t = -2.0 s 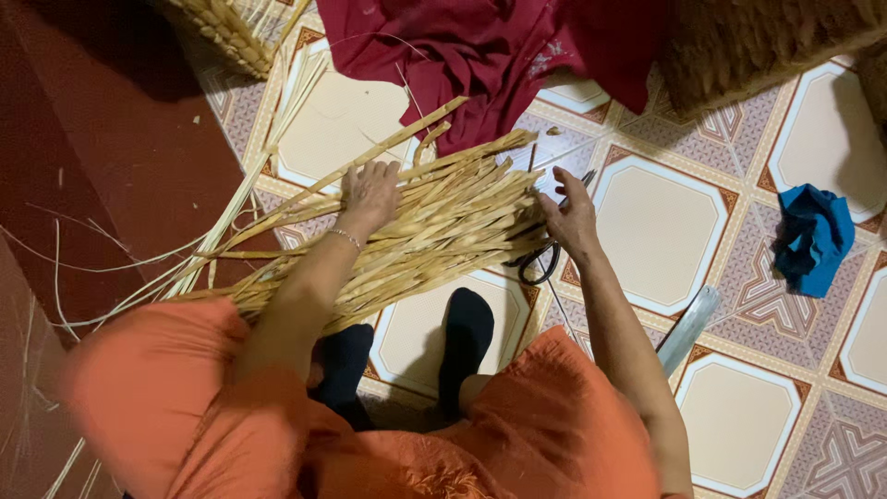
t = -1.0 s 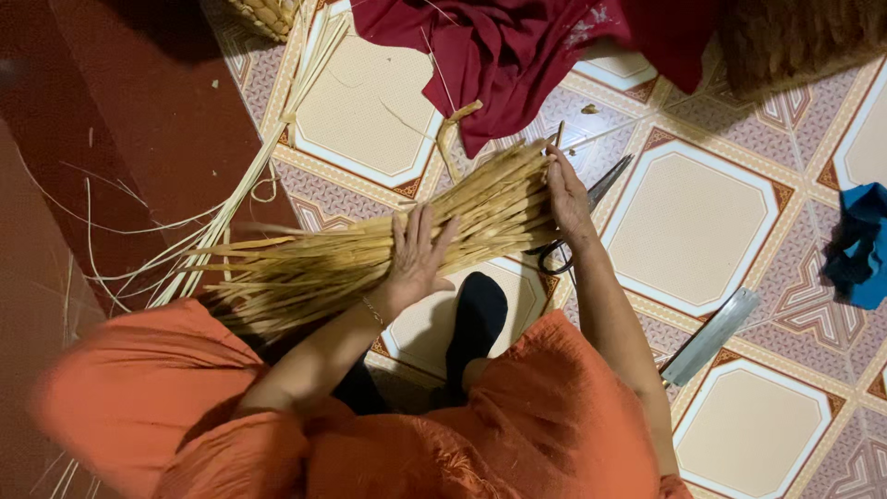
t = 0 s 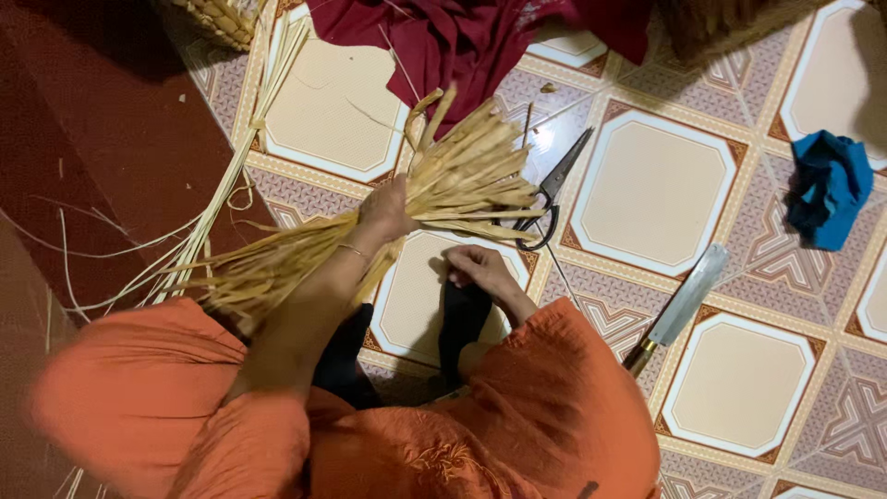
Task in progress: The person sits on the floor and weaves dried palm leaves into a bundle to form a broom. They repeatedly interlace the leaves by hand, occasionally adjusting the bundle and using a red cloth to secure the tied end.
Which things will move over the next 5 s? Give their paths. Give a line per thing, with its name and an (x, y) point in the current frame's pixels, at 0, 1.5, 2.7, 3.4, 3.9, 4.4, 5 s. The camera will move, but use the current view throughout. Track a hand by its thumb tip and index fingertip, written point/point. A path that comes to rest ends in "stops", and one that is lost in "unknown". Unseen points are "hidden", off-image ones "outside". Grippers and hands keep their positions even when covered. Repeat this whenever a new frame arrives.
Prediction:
loose bundle of dried leaves: (381, 222) hidden (649, 264) stops
red cloth: (464, 35) (464, 35) (464, 35) (464, 35) outside (462, 52) (486, 14)
left hand: (420, 231)/(406, 180) (422, 208)/(425, 202) (505, 263)/(533, 243) (496, 176)/(492, 145) (496, 118)/(503, 114) (486, 248)/(513, 194) (425, 120)/(411, 117)

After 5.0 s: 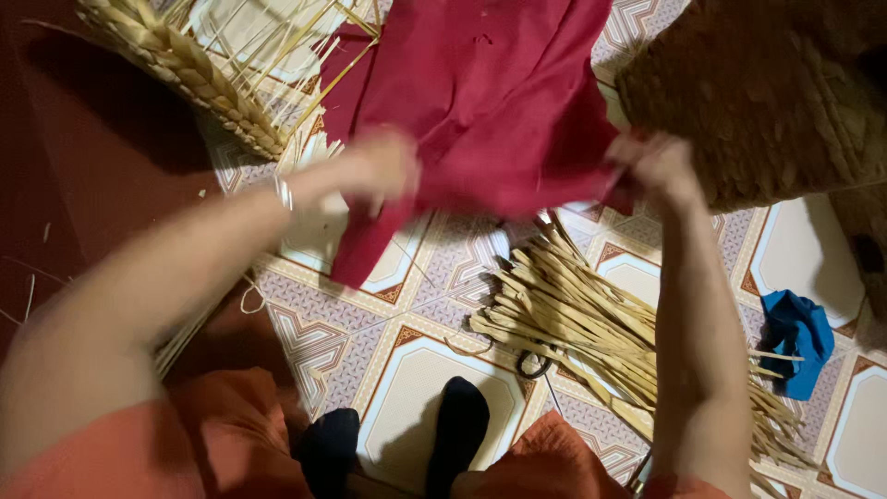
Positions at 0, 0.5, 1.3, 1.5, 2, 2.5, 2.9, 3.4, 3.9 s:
red cloth: (478, 111) (687, 31) (543, 341) stops
thick sheaf of dried leaves: hidden hidden (461, 98) (458, 94) (574, 30) (409, 162) (399, 239) (531, 164) (422, 276)
dried leaf binding strip: hidden hidden hidden hidden hidden (404, 186) (373, 277) (403, 254) (455, 215)
left hand: (420, 187)/(408, 184) (589, 104)/(612, 15) (391, 197)/(388, 163) (389, 200)/(388, 163) (395, 105)/(400, 117) (414, 194)/(403, 172) (362, 277)/(367, 256) (405, 267)/(378, 173) (470, 325)/(391, 196)
right hand: (631, 144)/(636, 152) (742, 67)/(708, 78) (456, 132)/(417, 92) (455, 115)/(431, 104) (593, 65)/(607, 65) (413, 264)/(408, 240) (444, 271)/(417, 223) (489, 223)/(510, 162) (459, 310)/(459, 232)

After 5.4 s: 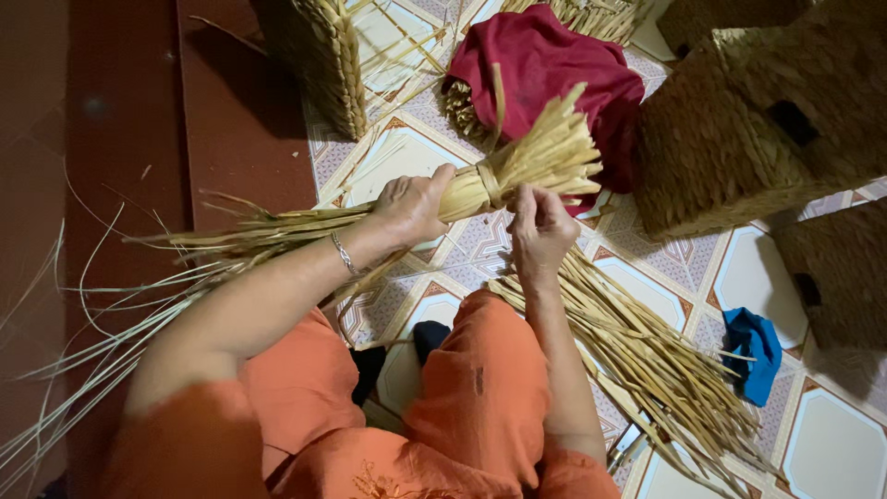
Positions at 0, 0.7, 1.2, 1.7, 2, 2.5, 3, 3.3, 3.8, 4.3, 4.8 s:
thick sheaf of dried leaves: (423, 208) (416, 216) (412, 221) (412, 205) (415, 212) (423, 222) (421, 218) (433, 228) (407, 183) (454, 173) (634, 199)
dried leaf binding strip: (489, 184) (474, 184) (472, 183) (467, 160) (472, 176) (482, 184) (479, 184) (484, 217) (475, 229) (431, 224) (386, 220)
left hand: (447, 224)/(442, 180) (434, 235)/(434, 195) (430, 233)/(426, 199) (431, 226)/(436, 199) (431, 234)/(437, 216) (439, 243)/(445, 221) (436, 241)/(445, 216) (428, 261)/(447, 240) (424, 200)/(427, 173) (473, 153)/(466, 128) (575, 196)/(581, 197)
right hand: (519, 188)/(518, 190) (479, 204)/(492, 204) (489, 207)/(496, 211) (475, 225)/(480, 224) (485, 208)/(499, 198) (506, 202)/(510, 208) (527, 211)/(532, 204) (525, 210)/(523, 197) (533, 245)/(540, 234) (426, 274)/(471, 179) (632, 247)/(660, 210)

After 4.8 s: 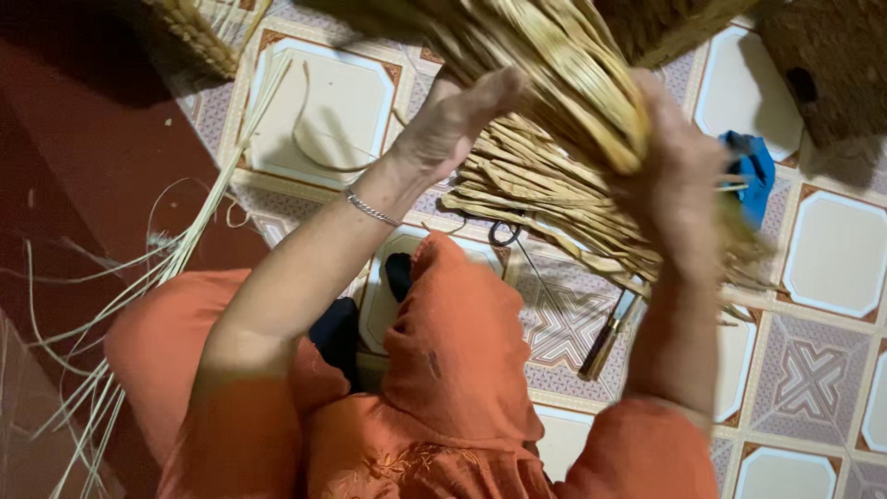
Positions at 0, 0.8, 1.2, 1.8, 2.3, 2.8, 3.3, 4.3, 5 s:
thick sheaf of dried leaves: (568, 83) (624, 106) (678, 242) stops
single dried leaf strip: hidden hidden hidden (532, 146) (538, 166) (653, 236) (656, 235) (650, 248) (672, 215)
left hand: (500, 94)/(511, 88) (451, 172)/(432, 166) (447, 164)/(425, 164) (443, 165)/(438, 175) (452, 146)/(445, 105) (491, 183)/(490, 175) (495, 186)/(506, 171) (500, 212)/(489, 221) (536, 209)/(538, 199)
right hand: (584, 137)/(609, 82) (602, 211)/(595, 154) (541, 186)/(549, 179) (532, 197)/(541, 192) (545, 200)/(546, 200) (575, 208)/(571, 198) (551, 216)/(548, 209) (537, 210)/(535, 218) (557, 198)/(562, 200)

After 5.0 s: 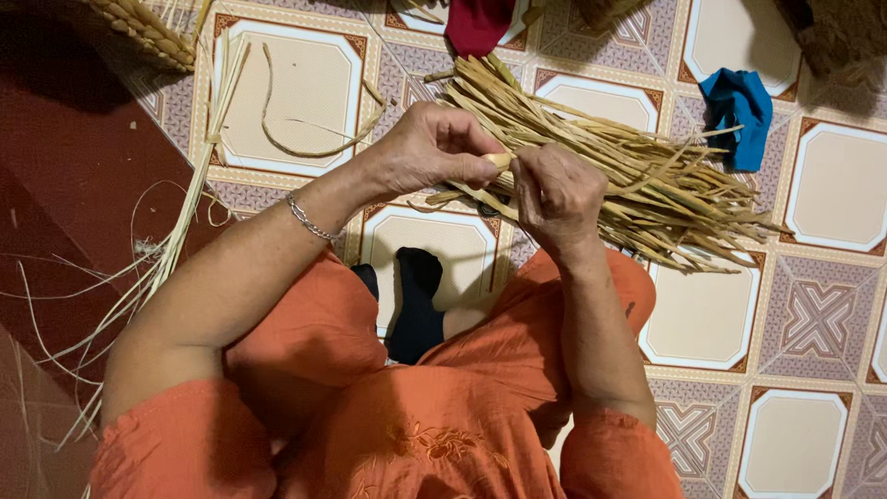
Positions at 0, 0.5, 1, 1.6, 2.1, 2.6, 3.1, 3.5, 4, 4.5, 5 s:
single dried leaf strip: (561, 180) (563, 182) (595, 160) (534, 127) (569, 127) stops
single dried leaf strip: hidden hidden hidden hidden hidden (498, 180) (501, 177) (493, 163) (487, 165) (488, 172) (482, 172)
left hand: (492, 169)/(495, 158) (504, 176)/(504, 160) (490, 152)/(490, 151) (466, 144)/(466, 142) (450, 152)/(457, 150) (473, 156)/(477, 144) (473, 156)/(470, 149) (465, 149)/(468, 139) (461, 162)/(467, 144) (466, 174)/(458, 186) (462, 159)/(460, 157)
right hand: (515, 155)/(519, 156) (518, 154)/(518, 154) (528, 148)/(541, 145) (478, 234)/(478, 225) (514, 197)/(517, 184) (500, 207)/(503, 188) (512, 191)/(513, 182) (525, 186)/(523, 173) (512, 181)/(510, 170) (510, 174)/(507, 176) (498, 182)/(495, 184)

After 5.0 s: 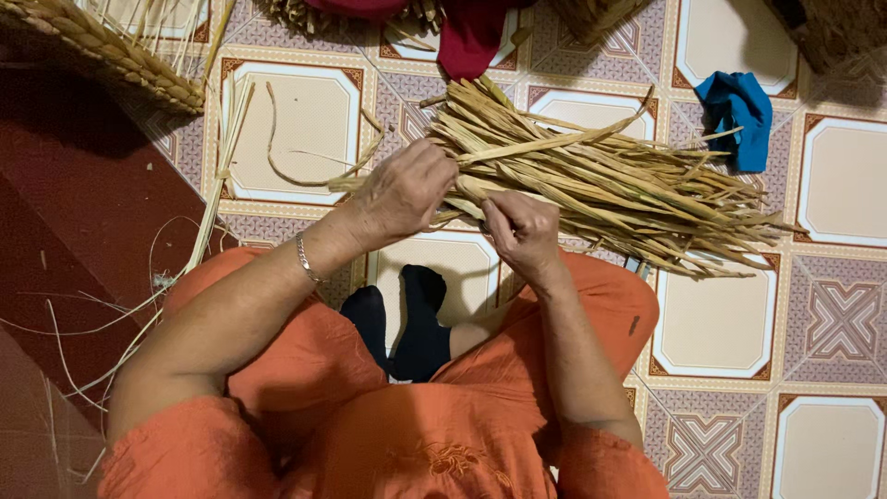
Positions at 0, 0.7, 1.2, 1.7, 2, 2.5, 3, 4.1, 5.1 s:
single dried leaf strip: (471, 191) (471, 199) (459, 193) (529, 161) (534, 156) stops
wide pale dried leaf strip: hidden hidden hidden hidden hidden (489, 194) (486, 192) (447, 192) (473, 219)
left hand: (449, 180)/(447, 179) (471, 203)/(476, 190) (460, 184)/(462, 181) (465, 170)/(467, 168) (452, 178)/(469, 155) (437, 168)/(468, 141) (479, 188)/(483, 183) (414, 186)/(421, 188) (448, 221)/(445, 234)
right hand: (487, 201)/(485, 202) (479, 194)/(481, 190) (474, 194)/(477, 189) (571, 162)/(576, 164) (514, 220)/(519, 217) (525, 207)/(526, 195) (507, 198)/(517, 187) (508, 217)/(505, 219) (496, 212)/(493, 212)

